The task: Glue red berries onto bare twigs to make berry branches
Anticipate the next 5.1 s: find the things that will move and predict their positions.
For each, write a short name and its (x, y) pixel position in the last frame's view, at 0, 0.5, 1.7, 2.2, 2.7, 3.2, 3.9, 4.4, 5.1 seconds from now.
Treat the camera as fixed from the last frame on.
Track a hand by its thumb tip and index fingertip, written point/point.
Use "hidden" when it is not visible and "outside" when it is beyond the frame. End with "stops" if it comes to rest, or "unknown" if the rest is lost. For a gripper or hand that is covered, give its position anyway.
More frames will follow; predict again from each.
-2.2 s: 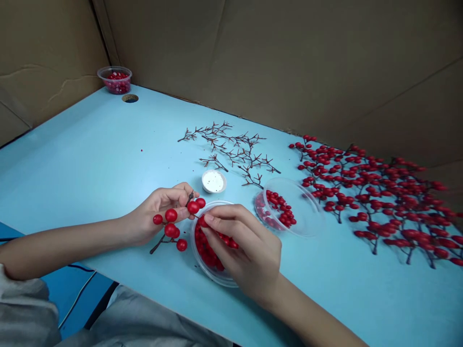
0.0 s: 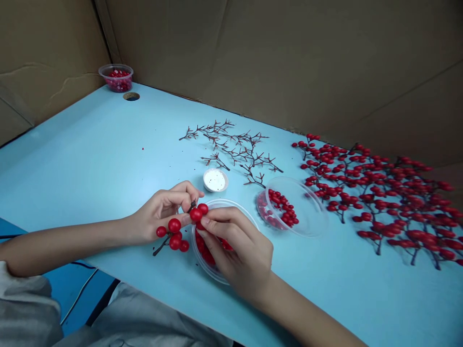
twig with red berries: (179, 227) (184, 225) (191, 212) (194, 213) (194, 220) (195, 230) (195, 236) (195, 235) (194, 219)
left hand: (195, 217)/(181, 224) (192, 211)/(183, 220) (189, 202)/(196, 209) (189, 202)/(194, 213) (193, 211)/(192, 223) (195, 224)/(188, 234) (195, 230)/(189, 238) (196, 229)/(191, 237) (190, 211)/(188, 221)
right hand: (205, 226)/(201, 229) (223, 226)/(219, 216) (222, 238)/(219, 246) (225, 226)/(222, 231) (229, 219)/(224, 224) (218, 221)/(211, 217) (209, 228)/(203, 230) (204, 229)/(198, 231) (230, 227)/(227, 234)

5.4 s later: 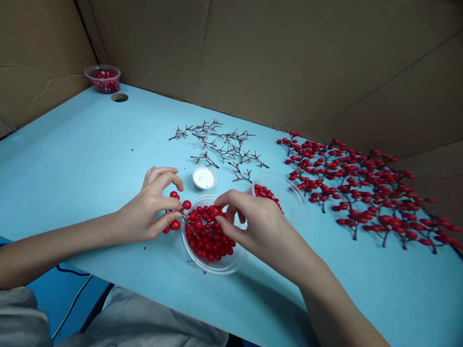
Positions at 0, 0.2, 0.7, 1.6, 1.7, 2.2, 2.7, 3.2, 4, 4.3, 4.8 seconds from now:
left hand: (178, 207)/(176, 217) (177, 204)/(176, 213) (174, 200)/(172, 208) (174, 205)/(173, 213) (174, 206)/(173, 214) (174, 208)/(173, 218) (171, 208)/(173, 220) (172, 209)/(173, 220) (175, 204)/(177, 211) stops
right hand: (223, 214)/(217, 212) (226, 227)/(222, 229) (201, 216)/(202, 220) (191, 215)/(187, 217) (192, 215)/(186, 217) (188, 217)/(185, 221) (186, 216)/(182, 220) (185, 216)/(181, 220) (224, 209)/(219, 213) (220, 205)/(216, 211) (214, 203)/(208, 202)

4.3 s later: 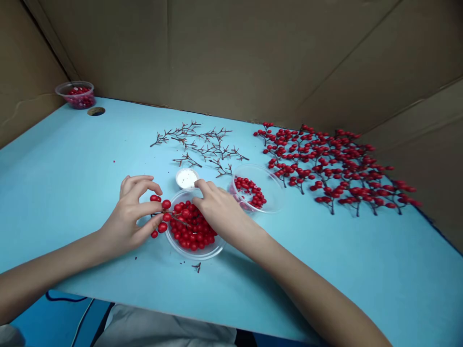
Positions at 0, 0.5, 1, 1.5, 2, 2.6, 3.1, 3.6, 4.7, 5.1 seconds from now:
twig with red berries: (166, 214) (165, 213) (161, 217) (160, 219) (162, 221) (154, 176) (296, 170) (388, 198) (330, 201) (322, 201)
left hand: (159, 208)/(162, 216) (159, 208)/(162, 216) (157, 214)/(160, 219) (156, 216)/(159, 222) (157, 216)/(159, 225) (150, 175)/(161, 187) (307, 173)/(352, 195) (400, 207)/(445, 217) (330, 186)/(342, 186) (315, 183)/(328, 187)
right hand: (204, 203)/(201, 209) (192, 201)/(188, 201) (174, 218)/(175, 217) (171, 219)/(174, 224) (168, 222)/(173, 227) (272, 175)/(245, 180) (295, 227)/(288, 229) (368, 225)/(364, 229) (321, 222)/(316, 224) (322, 224)/(317, 227)

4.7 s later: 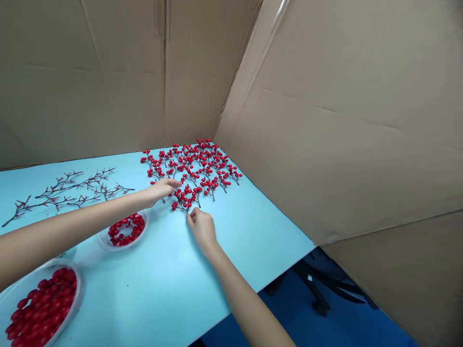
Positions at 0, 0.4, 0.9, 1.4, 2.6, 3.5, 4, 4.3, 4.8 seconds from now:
bare brown twig: (118, 190) (118, 190) hidden hidden (126, 184) (67, 193) (36, 238) (40, 239) (46, 242)
left hand: (173, 191)/(184, 187) (166, 193)/(178, 190) (160, 188)/(175, 181) (140, 185)/(153, 179) (49, 198)/(59, 185) (54, 194)/(67, 193) (10, 244)/(22, 240) (14, 245)/(25, 242) (19, 247)/(26, 245)
right hand: (190, 216)/(189, 218) (191, 217)/(191, 220) (189, 215)/(189, 217) (190, 213)/(190, 218) (133, 182)/(137, 179) (80, 190)/(81, 195) (53, 230)/(50, 238) (54, 231)/(51, 238) (58, 236)/(59, 242)

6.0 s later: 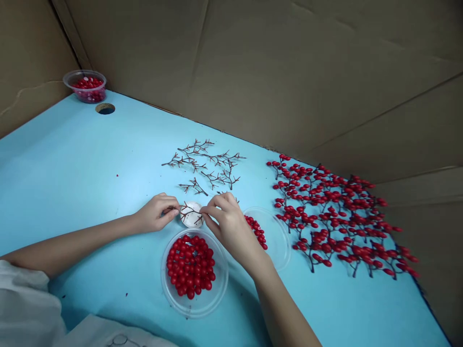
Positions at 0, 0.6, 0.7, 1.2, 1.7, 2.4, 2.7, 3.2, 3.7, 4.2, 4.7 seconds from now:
bare brown twig: (190, 211) (188, 209) (190, 207) (188, 208) (191, 206) (197, 209) (202, 217) (202, 217) (204, 213) stops
left hand: (179, 208)/(176, 215) (177, 206)/(175, 213) (177, 206)/(176, 212) (178, 207)/(176, 213) (178, 209)/(184, 205) (182, 208)/(182, 209) (187, 212)/(187, 215) stops
right hand: (202, 212)/(198, 213) (199, 205)/(194, 207) (201, 205)/(196, 207) (198, 211)/(196, 215) (209, 210)/(203, 211) (217, 213)/(212, 211) (223, 218)/(216, 217) (224, 219)/(217, 219) (224, 214)/(217, 214) (222, 212)/(216, 213) (220, 211)/(214, 212)

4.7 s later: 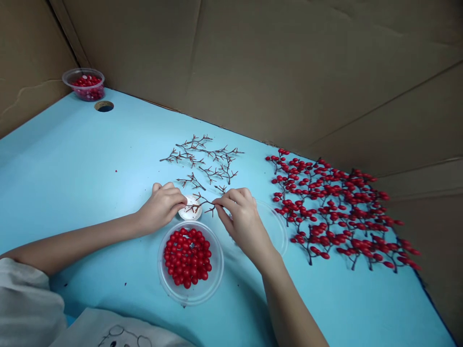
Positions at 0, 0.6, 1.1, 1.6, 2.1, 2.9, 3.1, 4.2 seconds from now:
left hand: (184, 203)/(185, 207) (185, 202)/(185, 207) (185, 203)/(185, 208) (182, 201)/(182, 204) (181, 202)/(182, 206) (178, 199)/(178, 202) (178, 200)/(178, 203) (174, 199)/(175, 207)
right hand: (217, 203)/(211, 204) (215, 210)/(209, 211) (215, 210)/(210, 212) (217, 207)/(211, 208) (216, 207)/(211, 207) (213, 206)/(210, 209) (213, 207)/(209, 210) (211, 209)/(203, 211)

